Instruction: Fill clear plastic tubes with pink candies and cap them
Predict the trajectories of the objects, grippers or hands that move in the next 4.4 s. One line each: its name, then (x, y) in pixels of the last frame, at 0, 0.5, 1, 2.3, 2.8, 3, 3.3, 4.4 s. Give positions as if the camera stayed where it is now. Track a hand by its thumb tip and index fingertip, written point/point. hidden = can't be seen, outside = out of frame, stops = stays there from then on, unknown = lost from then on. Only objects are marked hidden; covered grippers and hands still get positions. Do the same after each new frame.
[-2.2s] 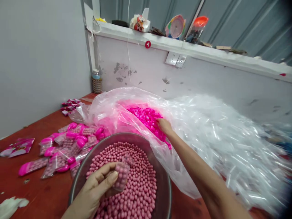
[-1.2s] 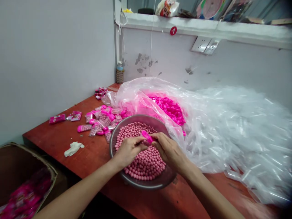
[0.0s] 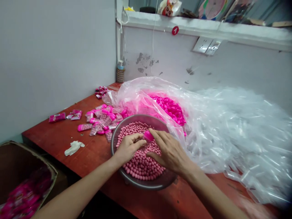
pink plastic cap: (148, 136) (144, 134) (142, 133) hidden hidden hidden hidden hidden
clear tube of pink candies: (141, 130) hidden hidden (143, 133) (148, 139) (150, 144) (147, 142) (157, 143)
left hand: (147, 141)/(149, 141) (146, 139)/(146, 138) (144, 138)/(144, 137) (138, 132)/(140, 125) (149, 140)/(152, 136) (150, 143)/(152, 137) (148, 140)/(148, 136) (156, 143)/(159, 139)
right hand: (149, 149)/(149, 130) (141, 147)/(145, 128) (139, 147)/(143, 129) (147, 133)/(145, 131) (154, 141)/(149, 134) (156, 147)/(151, 137) (188, 126)/(184, 124) (172, 153)/(166, 149)

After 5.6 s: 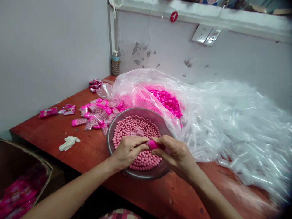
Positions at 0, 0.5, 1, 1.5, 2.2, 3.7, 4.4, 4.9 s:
clear tube of pink candies: hidden hidden hidden hidden (139, 133) (140, 138) (142, 139) (150, 140)
left hand: (150, 146)/(155, 142) (149, 141)/(154, 140) (148, 142)/(154, 136) (146, 143)/(151, 145) (111, 97)/(108, 90) (147, 136)/(149, 132) (148, 137)/(150, 133) (150, 142)/(156, 141)
right hand: (155, 149)/(153, 145) (151, 145)/(148, 139) (163, 136)/(156, 133) (150, 138)/(150, 136) (149, 127)/(148, 127) (181, 127)/(176, 125) (180, 125)/(182, 124) (166, 137)/(164, 130)

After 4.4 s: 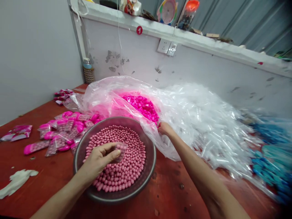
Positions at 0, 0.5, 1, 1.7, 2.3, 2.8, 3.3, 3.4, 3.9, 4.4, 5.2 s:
clear tube of pink candies: (119, 152) (126, 152) (123, 158) (123, 148) (116, 146) hidden hidden hidden hidden hidden hidden
pink plastic cap: hidden (133, 137) (124, 155) (122, 142) (113, 138) hidden hidden hidden hidden hidden hidden
clear tube of pink candies: hidden hidden hidden hidden hidden (107, 152) (106, 149) (114, 153) (122, 159) (120, 161) (120, 169)
left hand: (121, 151)/(125, 145) (123, 156)/(130, 153) (121, 161)/(125, 163) (117, 150)/(123, 145) (111, 145)/(117, 140) (80, 126)/(80, 116) (107, 151)/(112, 140) (114, 154)/(120, 146) (121, 157)/(123, 151) (121, 158)/(123, 152) (122, 169)/(129, 166)
right hand: (157, 128)/(159, 127) (138, 147)/(137, 140) (129, 162)/(128, 162) (122, 156)/(122, 136) (112, 155)/(116, 130) (111, 155)/(110, 150) (109, 156)/(114, 150) (120, 156)/(121, 151) (156, 122)/(157, 123) (152, 124)/(154, 125) (130, 159)/(128, 157)

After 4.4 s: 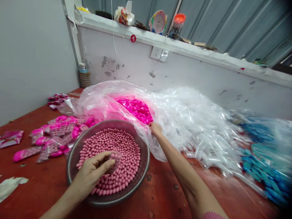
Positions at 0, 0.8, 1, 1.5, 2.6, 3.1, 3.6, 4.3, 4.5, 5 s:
clear tube of pink candies: (114, 162) (116, 167) (116, 167) (112, 174) (109, 169) hidden hidden hidden hidden hidden
pink plastic cap: hidden (123, 162) (125, 160) (118, 171) (114, 165) hidden hidden hidden hidden hidden
bunch of clear plastic tubes: hidden hidden hidden hidden hidden hidden hidden (217, 204) (190, 187) (186, 190)
left hand: (114, 159)/(118, 154) (115, 169)/(122, 167) (115, 168)/(122, 168) (113, 172)/(120, 171) (110, 166)/(117, 163) unknown
right hand: (148, 126)/(150, 127) (123, 160)/(122, 158) (123, 160)/(124, 149) (121, 175)/(120, 175) (113, 159)/(114, 153) (163, 160)/(158, 154) (197, 155)/(197, 148) (221, 205)/(213, 200) (227, 206)/(220, 202) (203, 166)/(197, 157)

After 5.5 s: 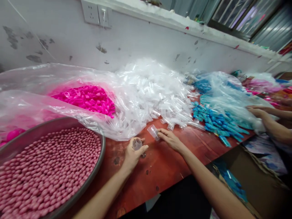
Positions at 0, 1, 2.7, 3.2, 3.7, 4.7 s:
bunch of clear plastic tubes: (138, 145) (153, 177) (78, 163) (71, 161) (63, 160) (52, 155)
left hand: (146, 146)/(141, 142) (158, 187)/(156, 158) unknown
right hand: (157, 134)/(153, 135) (160, 193)/(159, 171) (86, 170)/(80, 166) unknown

